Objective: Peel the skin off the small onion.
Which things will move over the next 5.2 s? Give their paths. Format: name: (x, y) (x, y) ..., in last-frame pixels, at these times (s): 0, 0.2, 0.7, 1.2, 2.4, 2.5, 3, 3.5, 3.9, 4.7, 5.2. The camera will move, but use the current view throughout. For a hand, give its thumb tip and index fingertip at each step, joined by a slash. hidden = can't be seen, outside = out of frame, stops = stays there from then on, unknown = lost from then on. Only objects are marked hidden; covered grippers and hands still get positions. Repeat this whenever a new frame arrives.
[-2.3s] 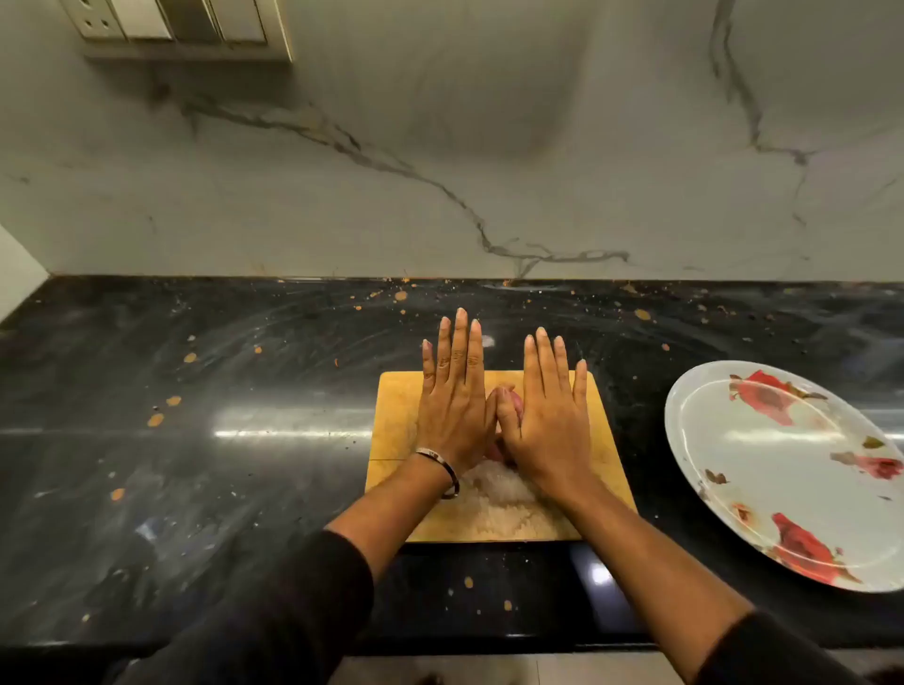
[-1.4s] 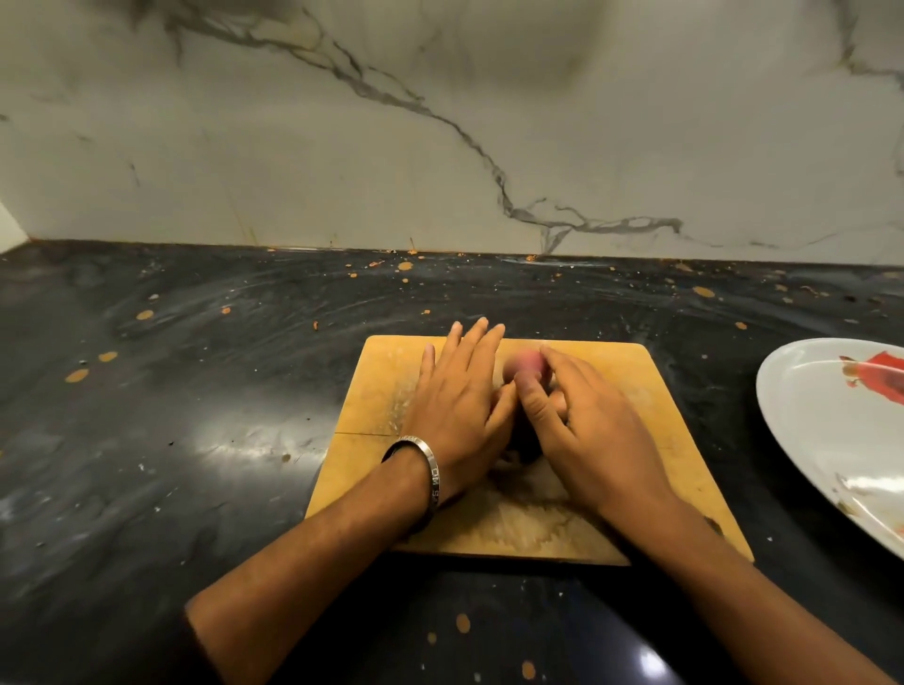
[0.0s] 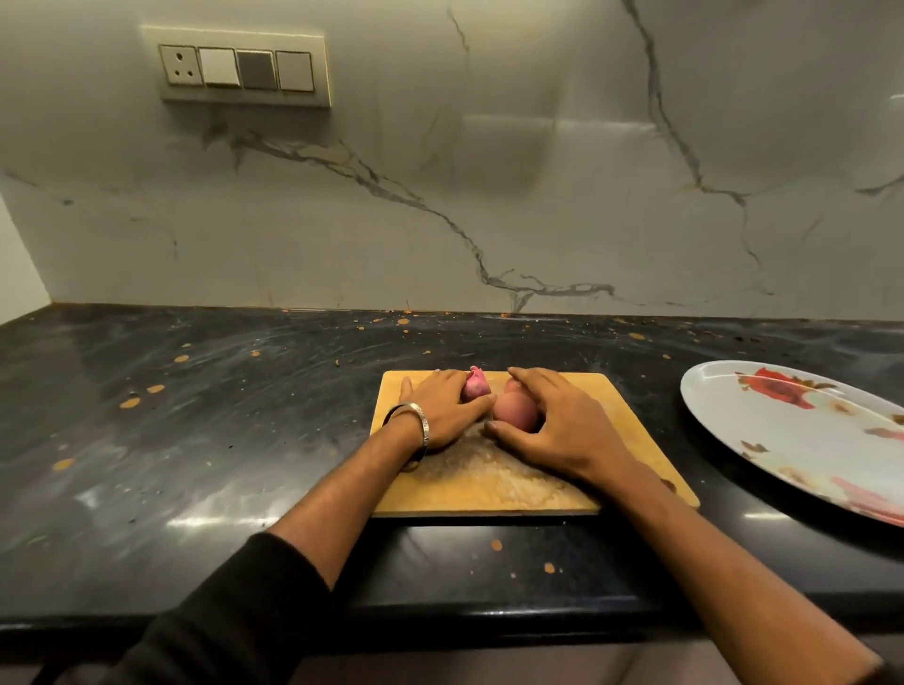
small red onion: (476, 386) (473, 405) (469, 410) (468, 398) (477, 393) (477, 395) (457, 383) (434, 373) (442, 382) (456, 397) (448, 391)
left hand: (493, 394)/(478, 398) (491, 417)/(476, 416) (485, 424)/(472, 409) (480, 427)/(482, 385) (487, 406)/(491, 379) (486, 402)/(491, 378) (446, 368)/(470, 362) (417, 334)/(461, 368) (427, 333)/(463, 397) (460, 352)/(462, 396) (452, 349)/(463, 382)
right hand: (487, 425)/(510, 367) (489, 450)/(511, 382) (492, 448)/(507, 386) (506, 398)/(513, 378) (486, 373)/(493, 374) (486, 372)/(491, 375) (488, 381)/(483, 380) (452, 427)/(463, 410) (459, 384)/(467, 389) (465, 375)/(476, 397) (466, 378)/(479, 400)

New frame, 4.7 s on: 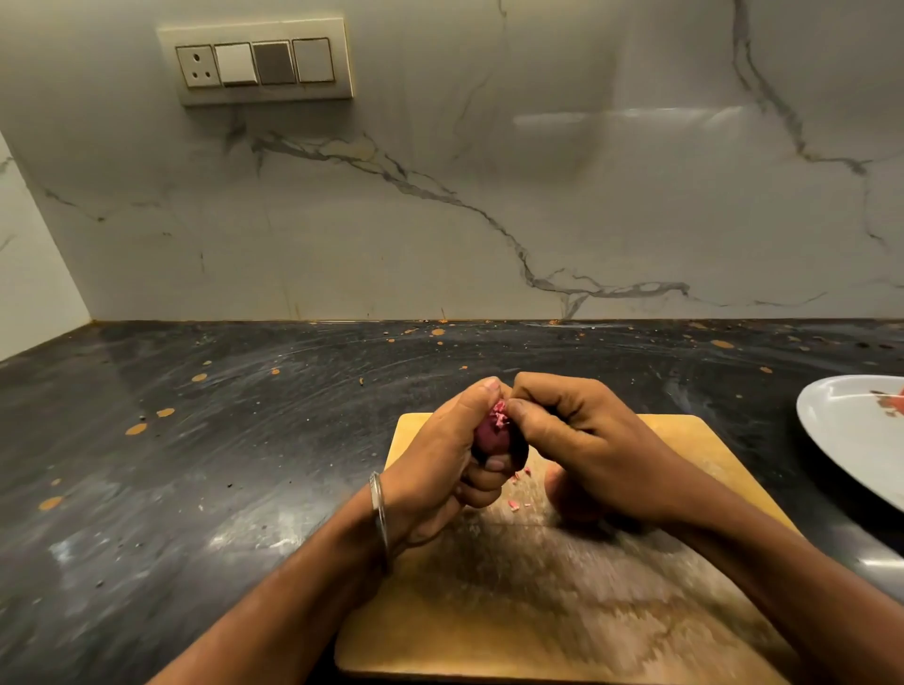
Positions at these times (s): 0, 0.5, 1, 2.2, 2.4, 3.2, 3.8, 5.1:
small red onion: (496, 432) (485, 423) (487, 392) (487, 415) (486, 417) (497, 406) (493, 399) (494, 387)
left hand: (500, 374)/(504, 433) (489, 369)/(505, 414) (480, 368)/(494, 367) (483, 350)/(499, 403) (479, 345)/(500, 410) (495, 366)/(507, 378) (491, 378)/(505, 378) (482, 380)/(500, 363)
right hand: (507, 406)/(523, 441) (508, 410)/(527, 442) (502, 428)/(503, 430) (519, 414)/(520, 422) (513, 413)/(525, 424) (541, 383)/(549, 416) (515, 401)/(522, 374) (512, 403)/(513, 387)

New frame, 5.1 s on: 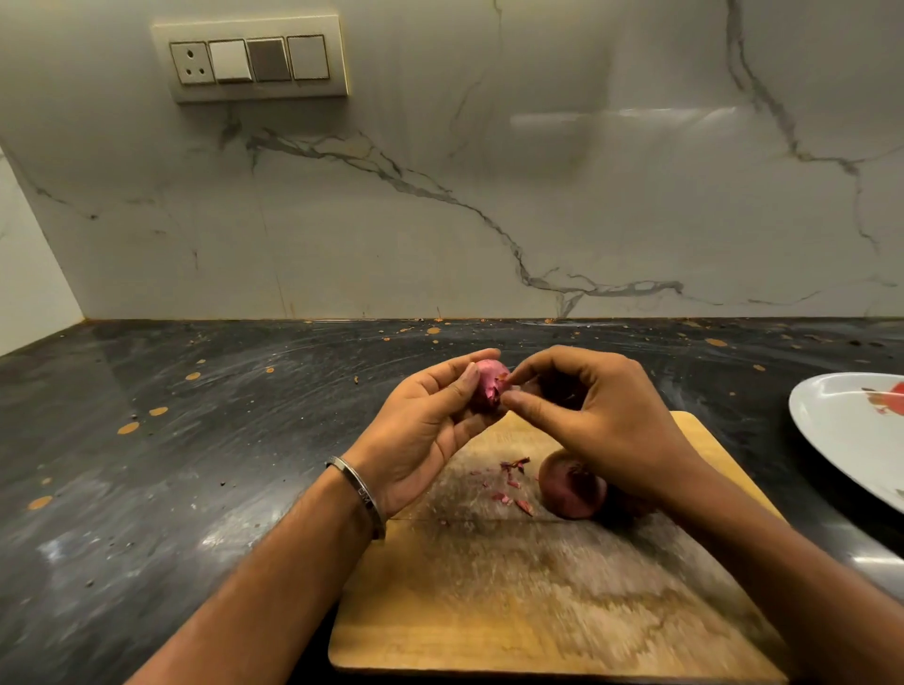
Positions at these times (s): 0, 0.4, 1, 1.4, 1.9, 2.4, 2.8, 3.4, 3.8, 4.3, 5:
left hand: (476, 377)/(495, 359) (489, 387)/(500, 357) (496, 392)/(504, 367) (490, 384)/(505, 359) (472, 373)/(482, 347) (489, 389)/(496, 361) (491, 393)/(502, 365) (479, 376)/(498, 357) (475, 379)/(487, 356) (494, 399)/(501, 366) (485, 378)/(507, 366)
right hand: (505, 399)/(507, 383) (519, 390)/(514, 383) (530, 388)/(523, 389) (526, 382)/(524, 383) (532, 406)/(533, 393) (512, 389)/(515, 383) (524, 385)/(520, 393) (533, 375)/(535, 386) (521, 405)/(508, 402) (519, 393)/(518, 404) (528, 379)/(526, 393)

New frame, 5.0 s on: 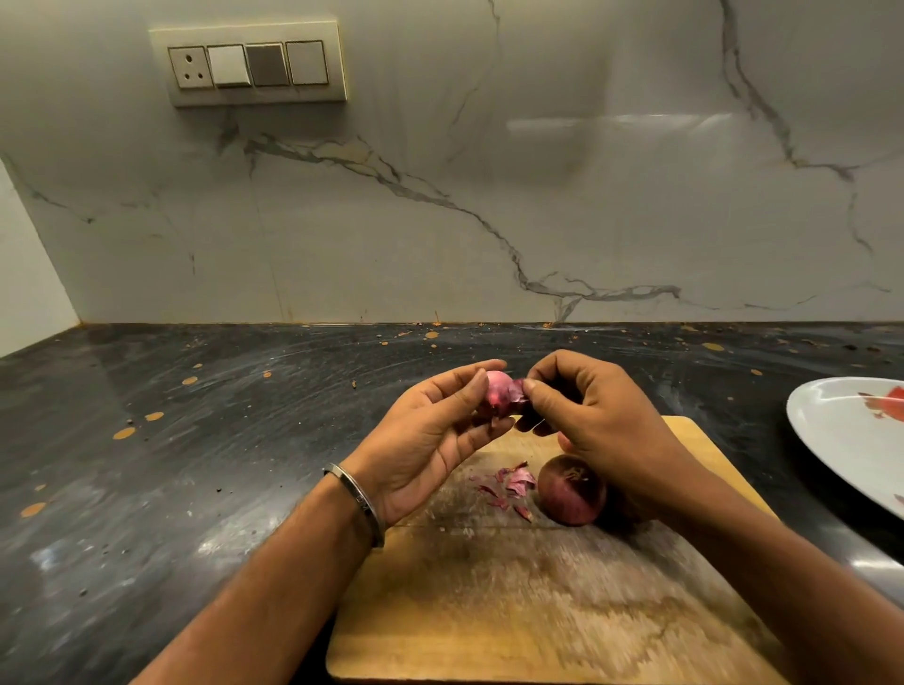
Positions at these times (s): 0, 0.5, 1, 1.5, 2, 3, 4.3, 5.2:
small red onion: (499, 393) (480, 387) (495, 388) (491, 395) (493, 397) (490, 398) (506, 402) (505, 399)
left hand: (484, 384)/(506, 372) (472, 383)/(491, 366) (482, 394)/(492, 363) (494, 417)/(486, 379) (492, 401)/(492, 378) (475, 371)/(500, 386) (499, 390)/(524, 385) (492, 393)/(517, 375)
right hand: (527, 384)/(524, 398) (516, 423)/(528, 408) (511, 396)/(519, 396) (518, 406)/(516, 400) (530, 402)/(522, 389) (511, 400)/(513, 381) (527, 387)/(528, 391) (544, 377)/(543, 381)

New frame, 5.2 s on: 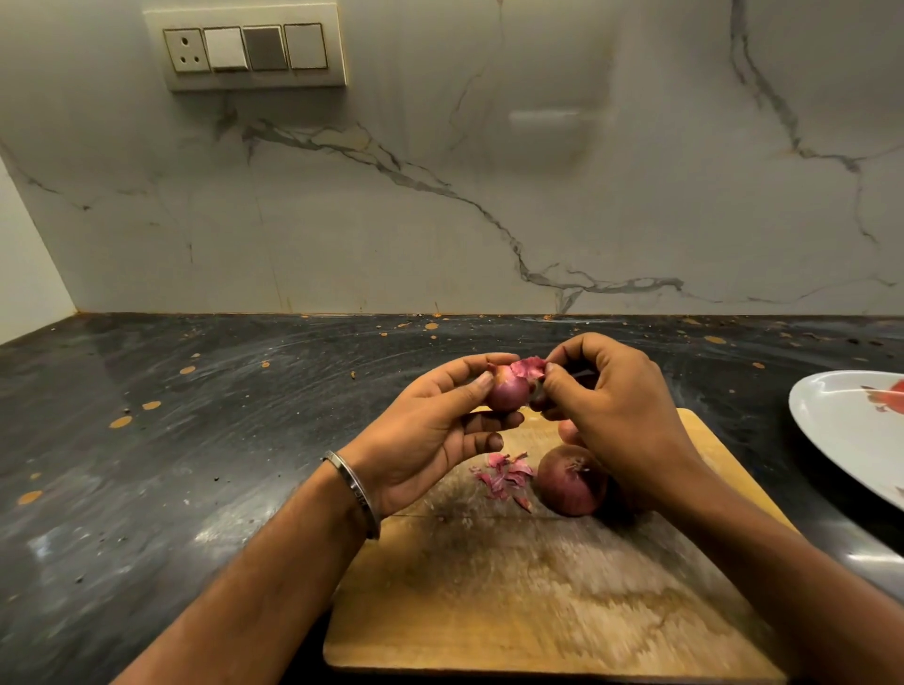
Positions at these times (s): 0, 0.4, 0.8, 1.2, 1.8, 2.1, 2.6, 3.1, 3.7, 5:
left hand: (493, 383)/(518, 365) (488, 377)/(509, 359) (494, 384)/(514, 358) (503, 396)/(519, 363) (503, 392)/(518, 366) (501, 392)/(519, 366) (489, 379)/(506, 358) (485, 370)/(506, 363) stops
right hand: (545, 367)/(544, 371) (542, 377)/(541, 380) (540, 368)/(530, 368) (509, 366)/(525, 387) (514, 371)/(522, 399) (515, 375)/(521, 400) (519, 384)/(533, 410) (509, 398)/(530, 399) (519, 377)/(511, 364) (519, 384)/(519, 384)

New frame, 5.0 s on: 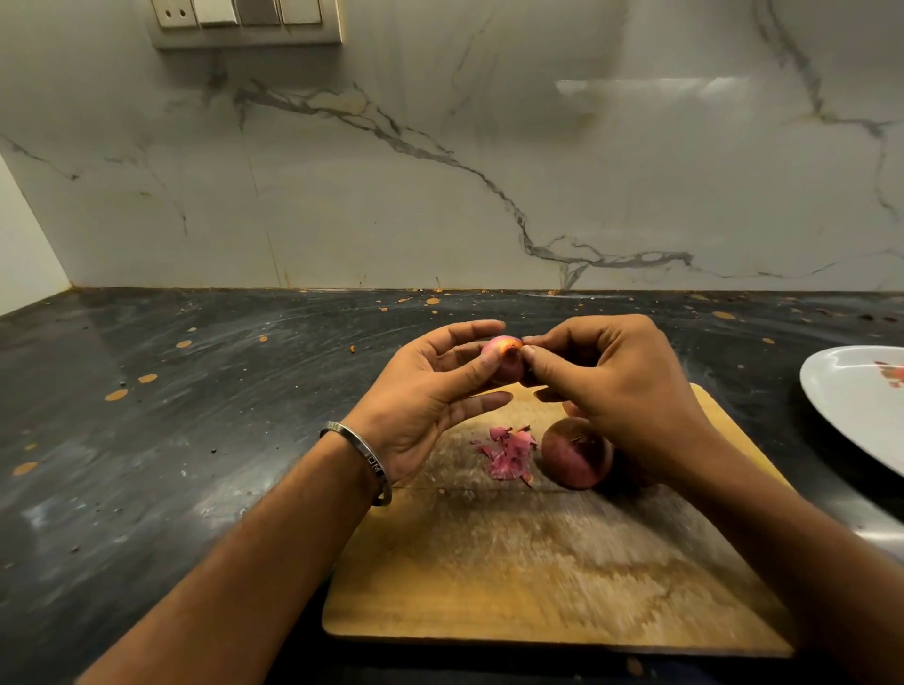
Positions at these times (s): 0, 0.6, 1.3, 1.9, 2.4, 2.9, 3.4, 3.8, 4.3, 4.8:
left hand: (494, 361)/(503, 335) (497, 359)/(514, 332) (507, 375)/(516, 338) (490, 355)/(504, 323) (509, 382)/(515, 343) (497, 366)/(506, 330) (503, 376)/(511, 338) (508, 384)/(515, 346) (493, 353)/(505, 325) (489, 361)/(500, 320)
right hand: (523, 353)/(522, 354) (539, 346)/(538, 350) (530, 346)/(528, 348) (544, 345)/(529, 332) (533, 344)/(529, 350) (547, 350)/(533, 346) (525, 345)/(520, 341) (539, 345)/(530, 350) (543, 347)/(537, 353) (506, 379)/(520, 384)

